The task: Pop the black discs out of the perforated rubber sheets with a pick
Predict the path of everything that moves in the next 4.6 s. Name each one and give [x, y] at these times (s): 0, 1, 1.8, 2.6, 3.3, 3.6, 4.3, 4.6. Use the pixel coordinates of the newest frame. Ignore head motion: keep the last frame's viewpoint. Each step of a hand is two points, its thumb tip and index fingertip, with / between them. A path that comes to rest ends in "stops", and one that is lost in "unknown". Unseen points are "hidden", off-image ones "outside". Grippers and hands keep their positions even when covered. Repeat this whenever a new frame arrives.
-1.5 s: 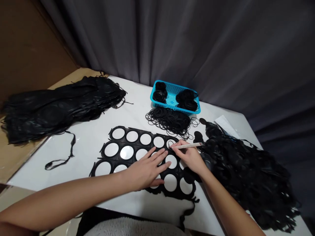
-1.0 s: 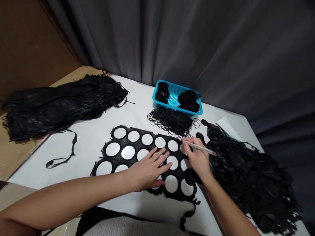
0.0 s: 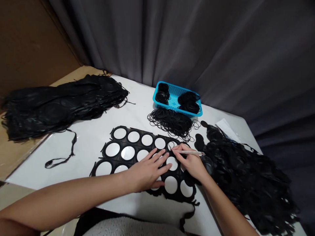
white pick tool: [188, 152] [182, 142] [167, 159] [158, 141] [158, 145] [158, 146] [181, 118] [146, 135]
left hand: [164, 184]/[172, 165] [154, 172]/[158, 152] [150, 172]/[156, 152] [140, 170]/[143, 150] unknown
right hand: [175, 151]/[177, 156] [169, 143]/[170, 146] [160, 154]/[157, 157] [147, 142]/[147, 146] [145, 146]/[146, 150] [146, 146]/[147, 150] [169, 117]/[168, 120] [134, 138]/[134, 142]

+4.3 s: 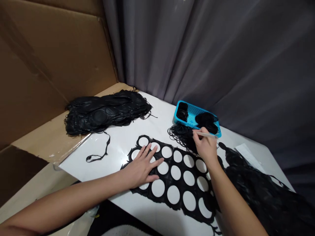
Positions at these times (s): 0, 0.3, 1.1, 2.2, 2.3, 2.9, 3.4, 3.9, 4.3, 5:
white pick tool: [205, 134] [171, 144] [157, 166] [153, 144] [153, 144] [151, 145] [216, 153] [240, 190] [228, 192] [261, 180]
black perforated rubber sheet: [169, 173] [168, 175] [167, 176] [164, 174] [164, 174] [164, 174] [164, 173] [166, 168] stops
left hand: [158, 177]/[164, 158] [149, 172]/[152, 154] [147, 172]/[151, 155] [141, 166]/[141, 150] [141, 166]/[141, 150] [140, 165]/[140, 150] [141, 156]/[143, 147] [193, 208]/[202, 190] [194, 207]/[202, 189] [192, 209]/[202, 189]
right hand: [193, 132]/[191, 134] [159, 146]/[159, 149] [155, 157]/[150, 156] [142, 146]/[144, 149] [143, 146]/[143, 149] [149, 140]/[146, 140] [199, 149]/[204, 150] [217, 182]/[222, 189] [211, 185]/[215, 194] [242, 168]/[243, 173]

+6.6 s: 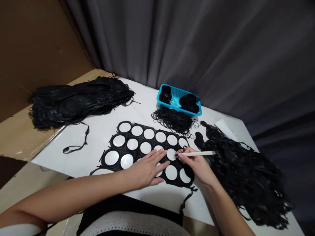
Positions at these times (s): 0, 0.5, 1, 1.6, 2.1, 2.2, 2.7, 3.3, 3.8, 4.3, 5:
white pick tool: [197, 153] [188, 157] [180, 168] [175, 147] [171, 154] [170, 159] [194, 132] [157, 149] [149, 171] [168, 126] [181, 122]
right hand: [179, 154]/[183, 159] [173, 157]/[178, 163] [179, 158]/[173, 156] [162, 148]/[166, 152] [159, 155]/[164, 161] [159, 159]/[160, 164] [179, 130]/[181, 134] [145, 153]/[150, 157] [146, 160]/[141, 162] [152, 130]/[158, 133] [168, 121]/[172, 120]

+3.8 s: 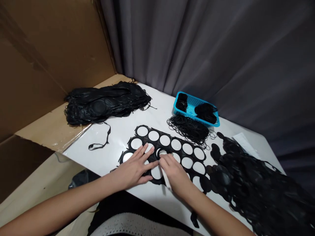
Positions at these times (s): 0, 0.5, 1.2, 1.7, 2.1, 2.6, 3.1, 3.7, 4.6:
white pick tool: [165, 176] [188, 133] [200, 130] [178, 139] [158, 151] [153, 160] [167, 127] [145, 145] [162, 128]
left hand: [150, 177]/[160, 161] [148, 177]/[158, 161] [145, 177]/[154, 161] [141, 174]/[146, 157] [139, 176]/[145, 159] [139, 177]/[144, 158] [133, 168]/[135, 154] [131, 168]/[132, 154] [117, 159]/[123, 151]
right hand: [163, 164]/[158, 165] [171, 135]/[176, 138] [186, 127]/[190, 126] [163, 141]/[168, 143] [147, 153]/[150, 158] [154, 150]/[148, 152] [150, 131]/[157, 133] [134, 148]/[137, 152] [146, 132]/[154, 134]

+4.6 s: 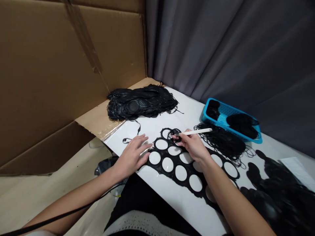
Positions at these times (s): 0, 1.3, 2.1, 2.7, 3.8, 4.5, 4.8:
white pick tool: [195, 132] [206, 138] [182, 172] [232, 154] [204, 182] [196, 198] [249, 174]
left hand: [149, 154]/[153, 147] [147, 174]/[153, 170] [160, 185]/[166, 175] [158, 182]/[164, 175] [173, 190]/[181, 181] [173, 188]/[181, 181] [169, 185]/[176, 181]
right hand: [178, 133]/[184, 137] [187, 134]/[192, 140] [171, 172]/[172, 179] [213, 146]/[217, 152] [187, 177]/[192, 186] [194, 180]/[187, 180] [224, 160]/[229, 170]

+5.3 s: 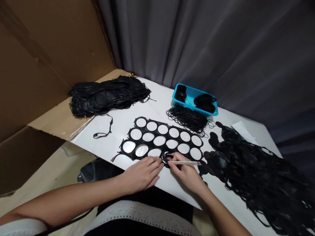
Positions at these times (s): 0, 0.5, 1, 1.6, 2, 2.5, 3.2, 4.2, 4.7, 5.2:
white pick tool: [184, 163] [173, 170] [221, 148] [197, 169] [197, 169] [231, 141] [205, 118] [211, 178] [248, 159] [196, 114]
left hand: [159, 177]/[165, 165] [160, 175]/[166, 166] [163, 173]/[167, 168] [172, 179]/[178, 170] [173, 179]/[179, 171] [167, 180]/[177, 171] [162, 176]/[171, 167] [180, 187]/[188, 174] [178, 189]/[186, 175] [150, 125]/[152, 120]
right hand: [170, 161]/[174, 167] [167, 167]/[166, 172] [201, 142]/[206, 149] [184, 167]/[187, 173] [185, 166]/[188, 173] [219, 136]/[221, 141] [194, 118]/[196, 122] [196, 172]/[197, 178] [236, 153]/[231, 152] [188, 113]/[185, 116]

